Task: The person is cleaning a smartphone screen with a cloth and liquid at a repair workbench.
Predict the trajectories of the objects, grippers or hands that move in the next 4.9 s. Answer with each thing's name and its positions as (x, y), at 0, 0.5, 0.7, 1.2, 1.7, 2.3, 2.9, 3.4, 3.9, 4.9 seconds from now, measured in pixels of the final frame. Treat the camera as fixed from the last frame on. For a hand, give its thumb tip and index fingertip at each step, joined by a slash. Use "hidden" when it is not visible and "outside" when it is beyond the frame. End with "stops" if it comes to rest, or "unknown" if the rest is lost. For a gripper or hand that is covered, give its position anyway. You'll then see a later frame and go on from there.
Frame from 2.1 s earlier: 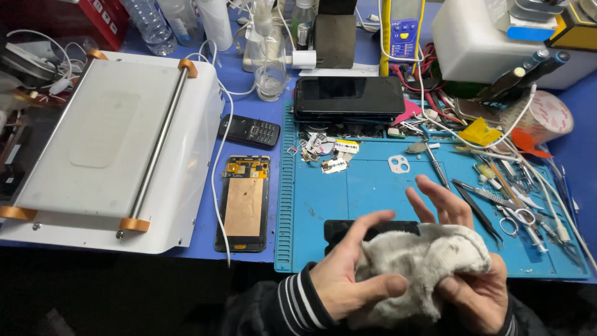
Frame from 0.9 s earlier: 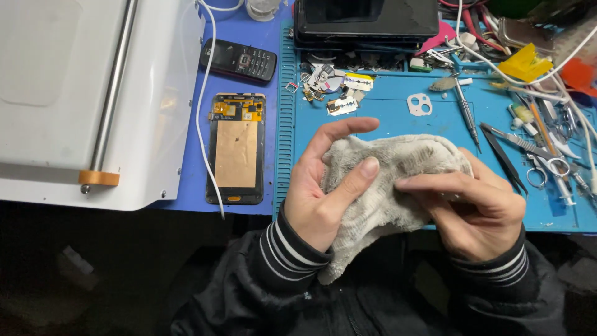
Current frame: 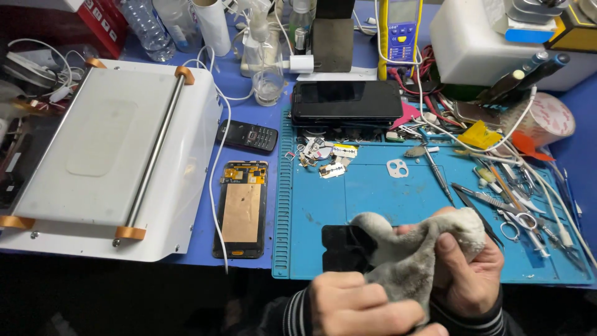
white cleaning cloth: (420, 257) (401, 285) (394, 317) (498, 289) (468, 276) (437, 259) (442, 261) (449, 276) (448, 276) (439, 269)
black notched smartphone screen: (359, 247) (359, 247) (359, 247) (359, 247) (360, 224) (365, 220) (370, 220) stops
left hand: (436, 321)/(416, 311) (404, 290)/(411, 252) outside/(429, 293) (389, 283)/(382, 235) (406, 280)/(406, 264) (406, 263)/(408, 265) (411, 267)/(410, 265) (411, 267)/(410, 269) (410, 266)/(410, 272) (411, 269)/(409, 274)
right hand: (443, 239)/(435, 225) (395, 322)/(383, 279) outside/(389, 302) (482, 289)/(486, 271) (477, 296)/(446, 262) (440, 270)/(437, 259) (449, 268)/(442, 258) (463, 289)/(446, 275) (461, 295)/(448, 280) (465, 289)/(440, 273)

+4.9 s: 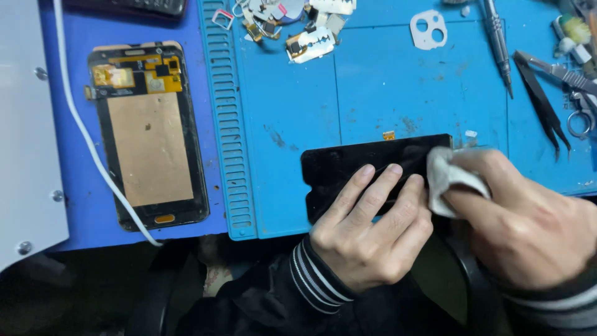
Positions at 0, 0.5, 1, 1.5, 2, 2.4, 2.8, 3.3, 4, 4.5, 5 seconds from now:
white cleaning cloth: (450, 179) (422, 175) (421, 142) (431, 189) (441, 186) (451, 216) (441, 171) (465, 183) (463, 211) (446, 188) (437, 161)
black notched smartphone screen: (378, 178) (374, 170) (378, 177) (386, 189) (376, 179) (375, 184) (372, 182) (373, 185) stops
left hand: (420, 198)/(415, 204) (412, 194)/(411, 194) (446, 201)/(421, 199) (426, 211)/(422, 215) (409, 208)/(403, 216) (409, 214)/(403, 221) (405, 210)/(399, 219) (407, 211)/(396, 225) (406, 212)/(397, 225) stops
right hand: (479, 204)/(450, 186) (447, 189)/(423, 181) (444, 161)/(430, 143) (458, 210)/(431, 188) (470, 206)/(449, 193) (472, 239)/(452, 220) (459, 185)/(444, 177) (493, 216)/(453, 184) (502, 249)/(459, 222) (478, 214)/(452, 196) (455, 166)/(448, 163)

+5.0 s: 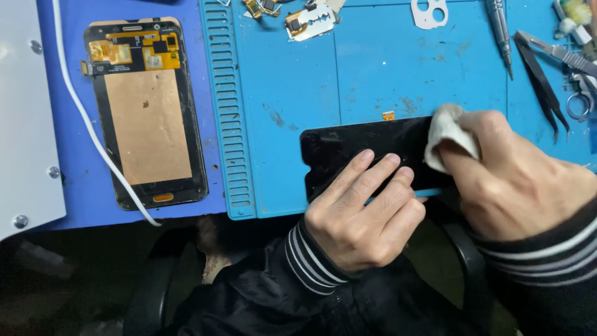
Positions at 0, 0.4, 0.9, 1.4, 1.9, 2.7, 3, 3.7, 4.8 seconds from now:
white cleaning cloth: (448, 134) (457, 169) (453, 143) (488, 196) (513, 165) (542, 163) (491, 174) (438, 155) (453, 182)
black notched smartphone screen: (378, 160) (378, 160) (376, 159) (382, 158) (390, 161) (408, 129) (409, 123) (390, 128) (386, 128)
left hand: (413, 187)/(405, 198) (414, 186)/(407, 200) (411, 183)/(408, 195) (410, 195)/(414, 192) (419, 190)/(413, 139) (415, 143)/(413, 106) (402, 159)/(395, 110) (392, 168)/(383, 118) (382, 162)/(383, 117)
right hand: (467, 139)/(460, 136) (479, 191)/(461, 172) (479, 159)/(462, 148) (524, 239)/(485, 202) (492, 178)/(495, 177) (520, 161)/(520, 139) (473, 186)/(469, 161) (442, 158)/(432, 139) (467, 198)/(439, 173)

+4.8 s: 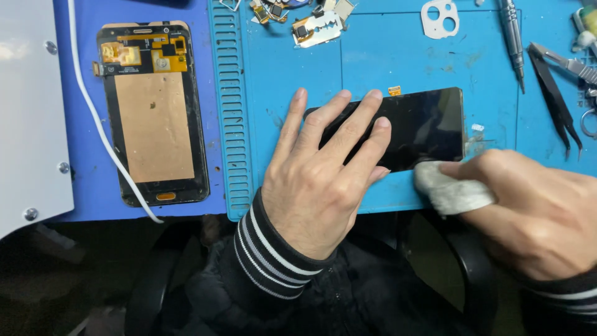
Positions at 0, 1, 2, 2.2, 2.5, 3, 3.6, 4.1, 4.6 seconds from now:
white cleaning cloth: (453, 190) (469, 177) (453, 165) (475, 174) (462, 177) (500, 198) (483, 165) (481, 187) (485, 157)
black notched smartphone screen: (386, 133) (387, 136) (389, 136) (391, 136) (391, 136) (398, 147) stops
left hand: (381, 168)/(383, 123) (380, 170)/(383, 125) (381, 172)/(389, 125) (384, 173)/(390, 126) (382, 174)/(391, 128) (384, 179)/(397, 137) (390, 180)/(399, 138) stops
right hand: (466, 208)/(440, 180) (479, 196)/(456, 167) (462, 174)/(460, 156) (488, 190)/(458, 154) (462, 183)/(455, 163) (511, 230)/(480, 188) (503, 181)/(479, 157) (502, 209)/(469, 179) (509, 186)/(478, 151)

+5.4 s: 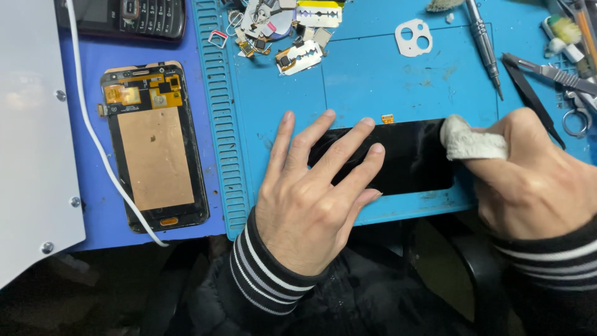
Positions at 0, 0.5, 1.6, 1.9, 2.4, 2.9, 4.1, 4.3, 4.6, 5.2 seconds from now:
white cleaning cloth: (470, 142) (465, 140) (437, 163) (440, 155) (428, 197) (422, 180) (417, 195) (412, 162) (415, 166) (424, 177)
right hand: (483, 157)/(461, 131) (480, 152)/(458, 131) (472, 180)/(438, 163) (466, 166)/(441, 155) (452, 212)/(420, 194) (450, 197)/(418, 167) (449, 212)/(413, 192) (437, 178)/(409, 156) (447, 184)/(421, 174) (449, 191)/(425, 174)

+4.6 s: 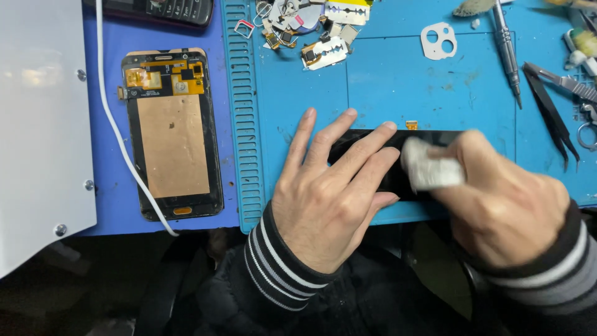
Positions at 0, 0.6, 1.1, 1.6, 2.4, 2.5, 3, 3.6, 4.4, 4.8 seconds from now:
white cleaning cloth: (431, 167) (438, 178) (438, 149) (440, 192) (483, 236) (467, 227) (419, 199) (405, 171) (395, 139) (387, 123)
black notched smartphone screen: (401, 166) (400, 167) (400, 168) (405, 166) (402, 163) (400, 166) (391, 157) (389, 151) (397, 152) (399, 157)
left hand: (391, 197)/(392, 150) (391, 199)/(393, 142) (391, 198)/(392, 143) (393, 197)/(396, 142) (397, 198)/(395, 140) (400, 204)/(395, 136) (357, 192)/(357, 129) (354, 192)/(347, 114) (354, 190)/(358, 138) (358, 193)/(362, 142)
right hand: (463, 186)/(436, 175) (463, 194)/(440, 176) (460, 161)/(434, 137) (460, 203)/(435, 177) (498, 275)/(450, 226) (485, 259)/(445, 220) (436, 215)/(420, 192) (427, 194)/(407, 166) (418, 156)/(399, 135) (404, 152)/(392, 125)

